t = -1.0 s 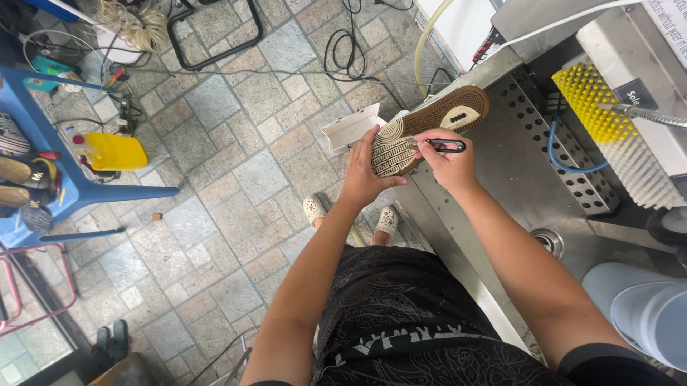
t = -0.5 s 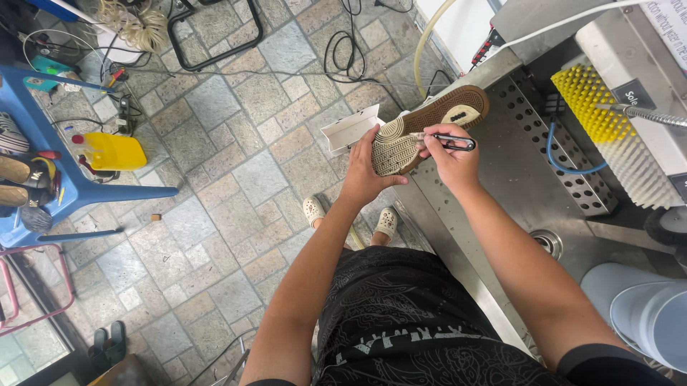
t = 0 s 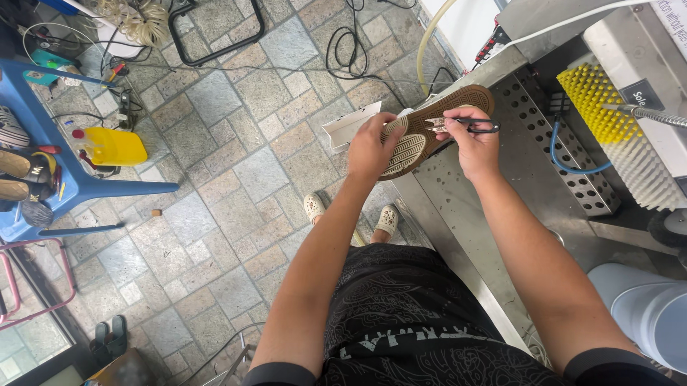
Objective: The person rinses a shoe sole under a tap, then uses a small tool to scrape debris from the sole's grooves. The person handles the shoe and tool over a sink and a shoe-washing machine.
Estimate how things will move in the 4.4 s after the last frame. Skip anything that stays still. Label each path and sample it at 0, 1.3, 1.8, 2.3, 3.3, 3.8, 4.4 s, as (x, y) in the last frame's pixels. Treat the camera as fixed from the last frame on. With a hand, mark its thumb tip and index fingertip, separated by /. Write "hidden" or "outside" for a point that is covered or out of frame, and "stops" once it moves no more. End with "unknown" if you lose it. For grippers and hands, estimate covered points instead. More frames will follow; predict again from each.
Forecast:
sneaker with brown and cream sole: (432, 125) (429, 119) (432, 114) stops
small black-handled scraping tool: (470, 124) (422, 138) (425, 130) stops
left hand: (402, 129)/(393, 121) (375, 149)/(373, 132) (375, 147)/(374, 132) (372, 143)/(373, 128) (370, 139)/(373, 126) stops
right hand: (448, 121)/(447, 117) (403, 142)/(399, 134) (407, 136)/(400, 129) (400, 138)/(395, 133) (401, 135)/(396, 130) stops

